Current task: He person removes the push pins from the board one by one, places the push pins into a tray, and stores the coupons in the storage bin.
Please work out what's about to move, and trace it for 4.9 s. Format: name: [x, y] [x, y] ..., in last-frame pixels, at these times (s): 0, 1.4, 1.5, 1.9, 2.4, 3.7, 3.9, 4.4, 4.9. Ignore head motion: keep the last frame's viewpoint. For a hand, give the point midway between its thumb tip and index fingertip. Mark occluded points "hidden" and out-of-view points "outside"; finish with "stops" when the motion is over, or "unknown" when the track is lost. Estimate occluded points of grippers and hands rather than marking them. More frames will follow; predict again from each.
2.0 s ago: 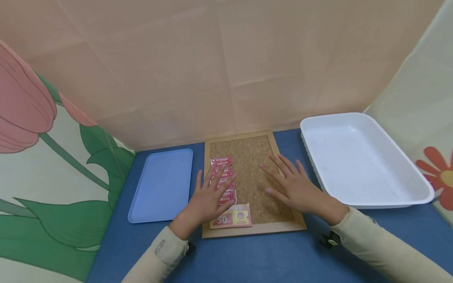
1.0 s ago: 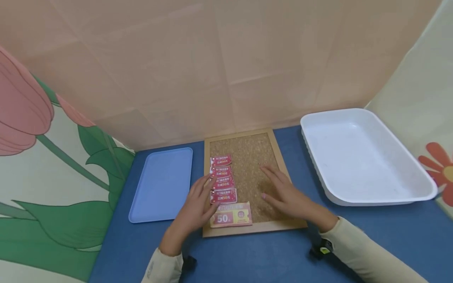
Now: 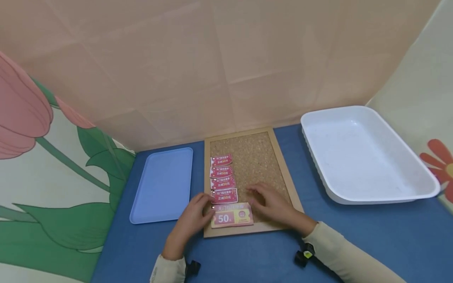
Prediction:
right hand: [256, 196] [256, 204] stops

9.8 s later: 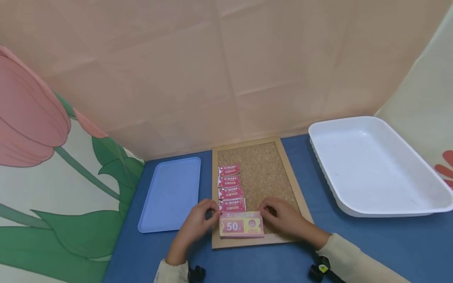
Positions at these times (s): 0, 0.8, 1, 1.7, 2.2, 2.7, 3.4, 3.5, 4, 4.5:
large pink and yellow 50 coupon: [241, 224] [262, 208] [269, 203] [302, 177] [322, 165] [345, 160] [351, 163] [352, 164] [352, 166] [352, 185]
small metal push pin: [221, 211] [212, 203] [206, 198] [187, 191] [181, 191] [175, 193] [173, 198] [173, 199] [173, 202] [175, 206]
left hand: [229, 213] [219, 203] [212, 198] [193, 192] [187, 192] [181, 194] [178, 200] stops
right hand: [269, 213] [290, 201] [297, 196] [333, 173] [359, 165] [380, 161] [388, 164] [387, 165] stops

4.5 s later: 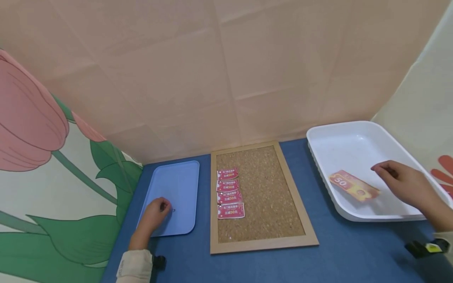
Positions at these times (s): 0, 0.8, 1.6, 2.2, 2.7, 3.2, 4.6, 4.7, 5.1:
left hand: [178, 207] [198, 194] [221, 190] [228, 199] [230, 206] stops
right hand: [382, 170] [342, 172] [300, 180] [269, 186] [256, 192] [251, 202] [250, 207] stops

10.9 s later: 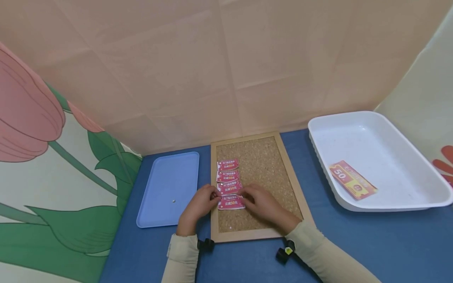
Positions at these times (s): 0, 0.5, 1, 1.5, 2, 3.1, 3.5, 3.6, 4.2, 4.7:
small pink coupon: [231, 203] [231, 203] [232, 202] [232, 202] [233, 201] [248, 195] [263, 184] [267, 181] [306, 168] [314, 167]
small metal push pin: [220, 197] [220, 197] [220, 197] [221, 197] [222, 197] [217, 194] [209, 193] [206, 193] [186, 195] [185, 191]
left hand: [229, 198] [229, 198] [229, 198] [229, 198] [229, 198] [225, 194] [215, 193] [213, 194] [192, 196] [191, 194]
right hand: [247, 198] [246, 197] [248, 193] [250, 194] [251, 194] [268, 187] [284, 176] [289, 174] [328, 161] [339, 160]

